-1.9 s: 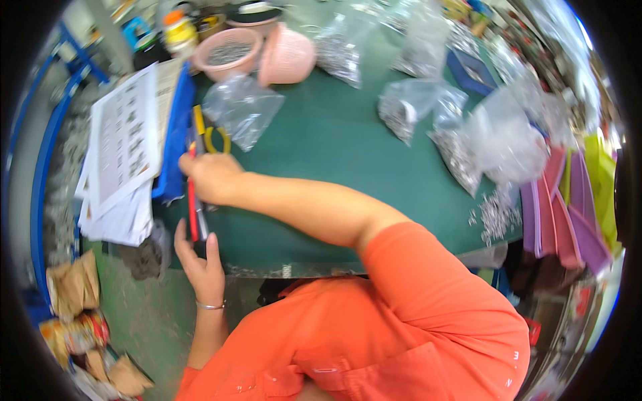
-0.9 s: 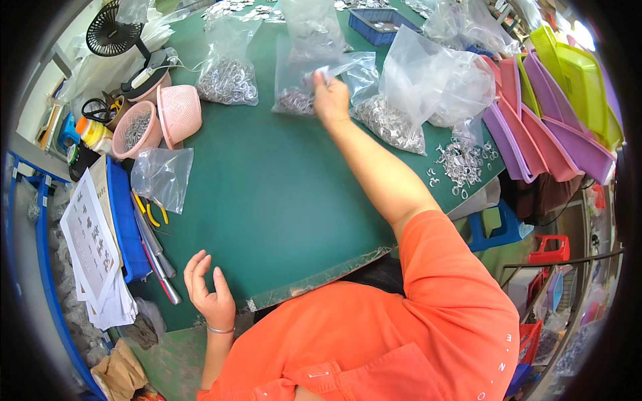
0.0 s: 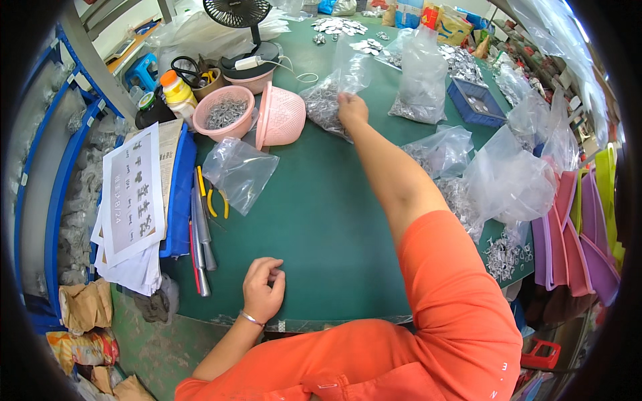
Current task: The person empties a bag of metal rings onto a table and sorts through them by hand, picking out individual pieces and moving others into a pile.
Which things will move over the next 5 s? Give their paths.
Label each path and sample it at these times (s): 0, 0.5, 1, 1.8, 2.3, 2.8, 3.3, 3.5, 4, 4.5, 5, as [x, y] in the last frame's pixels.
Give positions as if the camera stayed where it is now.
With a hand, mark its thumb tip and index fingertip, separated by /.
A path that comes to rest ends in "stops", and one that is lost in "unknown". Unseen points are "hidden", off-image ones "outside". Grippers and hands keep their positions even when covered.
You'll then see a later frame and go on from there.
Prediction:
large clear plastic ring bag: [336, 92] [373, 219] [353, 223] [383, 279] [333, 249] [407, 172] [402, 172] [413, 175] [418, 173] [408, 145] [357, 162]
heap of silver metal rings: [327, 107] [363, 256] [350, 256] [380, 304] [342, 218] [353, 240] [353, 240] [353, 240] [353, 240] [353, 240] [362, 224]
left hand: [280, 272]/[280, 263] [301, 289]/[274, 246] [329, 286]/[306, 246] [268, 271]/[266, 299] [326, 253]/[312, 212] [340, 265]/[302, 213] [372, 200]/[346, 157] [370, 152]/[356, 125] [367, 135]/[357, 124] [383, 124]/[372, 109] [374, 230]/[375, 201]
right hand: [333, 95]/[342, 92] [418, 205]/[398, 213] [369, 277]/[390, 240] [480, 271]/[478, 240] [349, 247]/[344, 224] [401, 222]/[391, 214] [411, 168]/[434, 145] [418, 176]/[463, 138] [487, 148]/[470, 146] [468, 125]/[446, 123] [387, 246]/[392, 228]

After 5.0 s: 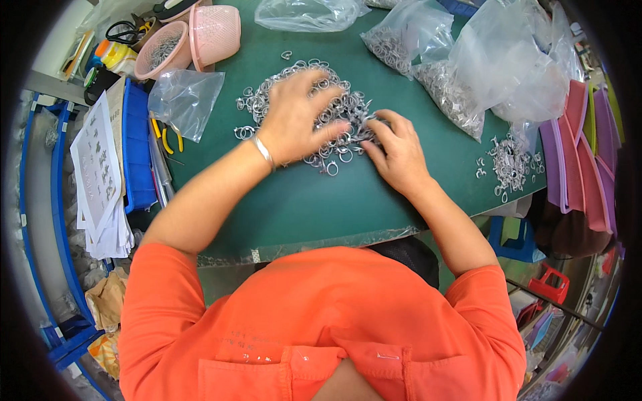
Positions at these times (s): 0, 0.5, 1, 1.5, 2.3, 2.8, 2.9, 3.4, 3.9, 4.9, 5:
handful of silver rings: hidden hidden hidden hidden [407, 189] [395, 195] [393, 195] [402, 201] [382, 196] hidden hidden
left hand: [343, 126]/[338, 91] [313, 172]/[314, 157] [335, 188]/[336, 176] [357, 186]/[362, 174] [370, 183]/[382, 161] [367, 190]/[378, 182] [366, 190]/[374, 184] [383, 208]/[385, 190] [386, 205]/[387, 187] [376, 159]/[381, 147] [376, 159]/[381, 149]
right hand: [367, 145]/[369, 123] [364, 187]/[363, 172] [396, 172]/[398, 164] [426, 166]/[424, 161] [410, 190]/[411, 181] [399, 195]/[401, 186] [400, 196]/[401, 188] [402, 200]/[408, 189] [397, 203]/[397, 196] [389, 166]/[397, 147] [391, 166]/[399, 151]

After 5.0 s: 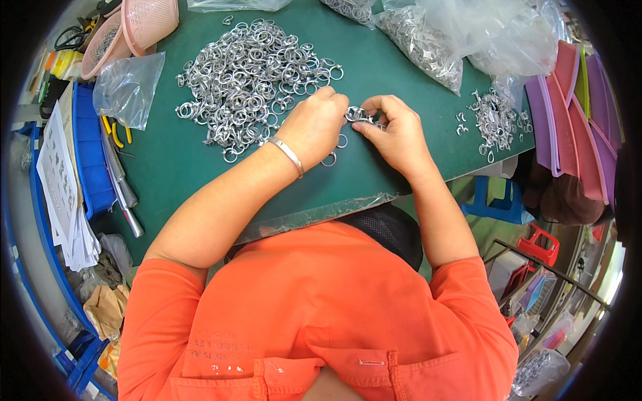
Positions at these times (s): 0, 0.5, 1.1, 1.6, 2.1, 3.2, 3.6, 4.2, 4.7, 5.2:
handful of silver rings: hidden [310, 97] [306, 101] [299, 122] [284, 151] [305, 170] [308, 164] [307, 175] [331, 214] [331, 209]
left hand: [338, 120]/[343, 108] [330, 100]/[329, 94] [323, 103]/[323, 97] [311, 102]/[317, 98] [291, 127]/[297, 122] [302, 143]/[319, 150] [299, 137]/[327, 144] [297, 142]/[320, 155] [325, 188]/[350, 190] [317, 185]/[344, 189]
right hand: [356, 126]/[364, 109] [355, 118]/[358, 102] [365, 129]/[366, 110] [420, 109]/[422, 112] [347, 137]/[350, 124] [321, 104]/[320, 93] [333, 124]/[322, 112] [301, 121]/[292, 110] [350, 143]/[343, 134] [318, 146]/[313, 136]

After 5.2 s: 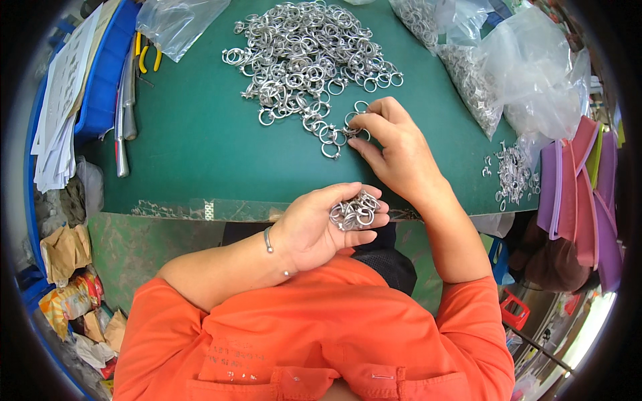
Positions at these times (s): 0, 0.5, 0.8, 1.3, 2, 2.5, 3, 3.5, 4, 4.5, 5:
handful of silver rings: [354, 212] [357, 236] [355, 253] [346, 229] [343, 234] [340, 234] [341, 235] [342, 234] [343, 236] [344, 237] [339, 236]
left hand: [347, 181]/[374, 193] [359, 211]/[378, 219] [360, 229]/[377, 237] [350, 204]/[364, 208] [344, 206]/[363, 213] [343, 206]/[361, 214] [342, 204]/[362, 212] [344, 206]/[363, 213] [344, 211]/[369, 215] [342, 206]/[368, 216] [340, 206]/[363, 214]
right hand: [360, 141]/[359, 129] [407, 132]/[404, 129] [407, 140]/[404, 125] [368, 141]/[369, 111] [318, 154]/[306, 135] [391, 166]/[392, 149] [366, 178]/[370, 156] [379, 156]/[376, 130] [315, 226]/[300, 218] [347, 141]/[349, 115] [410, 165]/[406, 145]

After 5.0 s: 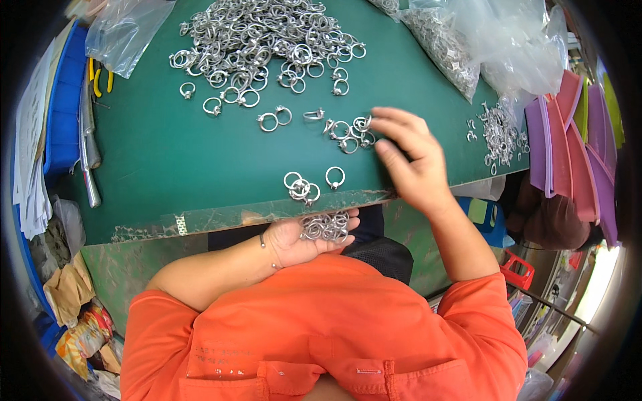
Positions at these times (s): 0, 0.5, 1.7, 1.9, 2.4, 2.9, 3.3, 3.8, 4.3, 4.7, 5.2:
handful of silver rings: [324, 227] [323, 226] [328, 224] [328, 224] [328, 225] [331, 224] [310, 192] [261, 115] outside outside outside
left hand: [321, 195]/[347, 199] [317, 192]/[345, 198] [320, 193]/[347, 197] [323, 193]/[349, 198] [325, 193]/[343, 197] [322, 191]/[349, 197] [317, 202]/[338, 199] [252, 71]/[280, 54] outside outside [363, 222]/[380, 227]
right hand: [388, 141]/[381, 119] [371, 155]/[378, 140] [337, 178]/[320, 119] [334, 162]/[328, 144] [324, 204]/[316, 185] [301, 171]/[289, 144] [308, 248]/[296, 238] [261, 101]/[252, 73] outside outside [341, 121]/[322, 101]

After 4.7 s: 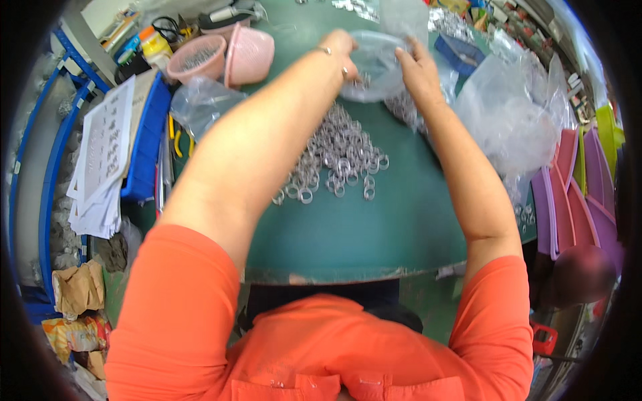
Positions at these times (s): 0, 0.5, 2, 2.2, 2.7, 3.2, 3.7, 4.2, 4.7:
large clear plastic ring bag: [373, 68] [369, 98] [369, 98] [369, 98] [369, 98] hidden hidden hidden hidden
small bunch of silver rings: hidden [350, 223] [351, 246] [340, 302] [345, 293] stops
small cluster of silver rings: hidden [328, 214] [328, 214] [328, 214] [344, 223] [364, 227] [359, 228] [355, 227] [360, 227]
left hand: [354, 41]/[352, 47] [376, 289]/[390, 294] [351, 267]/[369, 272] [343, 270]/[362, 272] [348, 272]/[370, 277] [349, 269]/[370, 277] unknown
right hand: [399, 51]/[406, 42] [367, 216]/[355, 201] [350, 261]/[348, 240] [338, 303]/[332, 286] [348, 242]/[332, 220] [395, 230]/[393, 219] [380, 233]/[378, 219] [370, 240]/[370, 229] [372, 240]/[376, 227]

